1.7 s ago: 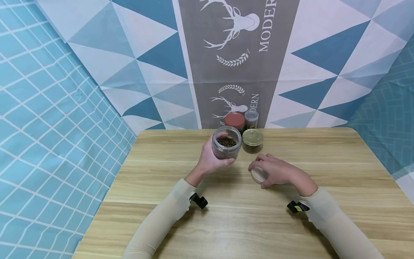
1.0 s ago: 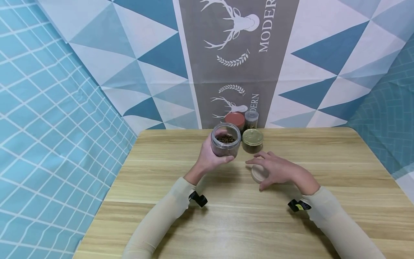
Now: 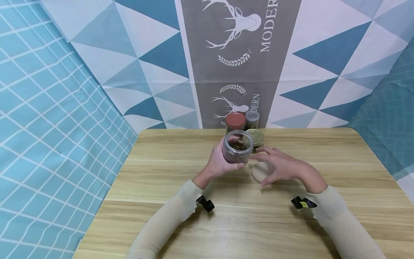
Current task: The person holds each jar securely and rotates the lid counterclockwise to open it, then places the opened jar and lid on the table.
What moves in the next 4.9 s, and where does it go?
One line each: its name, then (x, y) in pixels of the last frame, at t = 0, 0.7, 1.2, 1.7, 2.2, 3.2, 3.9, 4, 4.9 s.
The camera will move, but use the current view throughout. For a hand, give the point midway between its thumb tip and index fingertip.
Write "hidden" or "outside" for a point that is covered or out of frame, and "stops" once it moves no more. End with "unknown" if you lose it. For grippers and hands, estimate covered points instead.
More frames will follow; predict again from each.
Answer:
open clear jar of brown grains: (237, 147) (237, 157) (239, 163) (240, 166) stops
left hand: (239, 151) (238, 160) (239, 167) (239, 171) (240, 171) (239, 170) (237, 164) (236, 163) (223, 152)
right hand: (252, 173) (254, 172) (254, 172) (254, 172) (254, 171) (254, 171) (254, 169) (254, 168) (256, 158)

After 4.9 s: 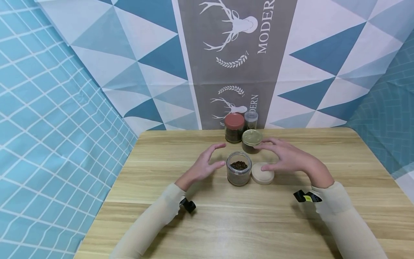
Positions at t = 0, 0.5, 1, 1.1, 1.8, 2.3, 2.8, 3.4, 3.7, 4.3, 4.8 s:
left hand: (222, 153) (214, 149) (210, 148) (210, 149) stops
right hand: (255, 158) (258, 152) (258, 140) (257, 138) (252, 131) (247, 131) (244, 134) (242, 136) (241, 137) (242, 140) (242, 140)

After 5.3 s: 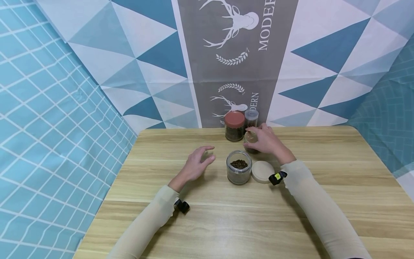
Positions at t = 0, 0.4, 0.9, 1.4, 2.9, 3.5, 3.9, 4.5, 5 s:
small jar with gold lid: (252, 140) (253, 140) (253, 141) (254, 137) (255, 132) (249, 134) (248, 139) stops
left hand: (211, 151) (211, 152) (211, 152) (211, 153) (212, 152) (211, 153) (211, 152) (211, 152) (214, 143)
right hand: (242, 137) (243, 137) (243, 137) (245, 133) (246, 128) (243, 130) (244, 136) stops

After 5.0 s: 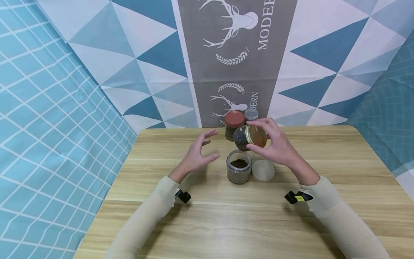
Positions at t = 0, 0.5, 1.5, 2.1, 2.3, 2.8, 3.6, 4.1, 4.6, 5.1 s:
small jar with gold lid: (250, 137) (248, 138) (242, 140) (242, 140) (240, 138) (238, 139) stops
left hand: (214, 142) (224, 140) (238, 141) (236, 141) (234, 140) stops
right hand: (246, 135) (244, 136) (239, 138) (237, 139) (238, 137) (239, 134) (238, 137) (237, 140) (238, 146) (238, 141)

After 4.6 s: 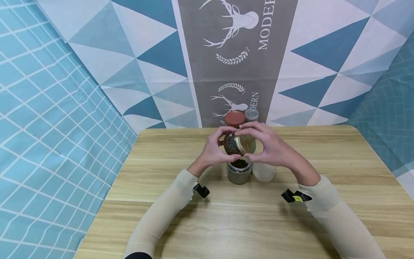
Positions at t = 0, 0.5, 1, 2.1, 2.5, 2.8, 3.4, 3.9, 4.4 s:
right hand: (238, 146) (239, 141) (244, 127) (237, 137) (236, 138) (237, 142) (237, 144) (242, 132) (242, 131)

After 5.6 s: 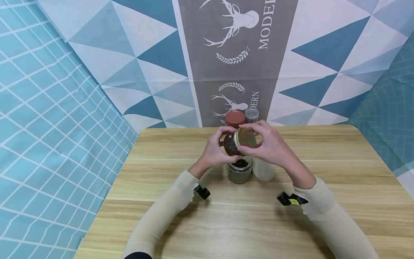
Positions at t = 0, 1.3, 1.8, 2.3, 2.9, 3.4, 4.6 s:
right hand: (237, 138) (238, 146) (242, 140) (243, 132) (238, 137) (237, 139) (238, 146)

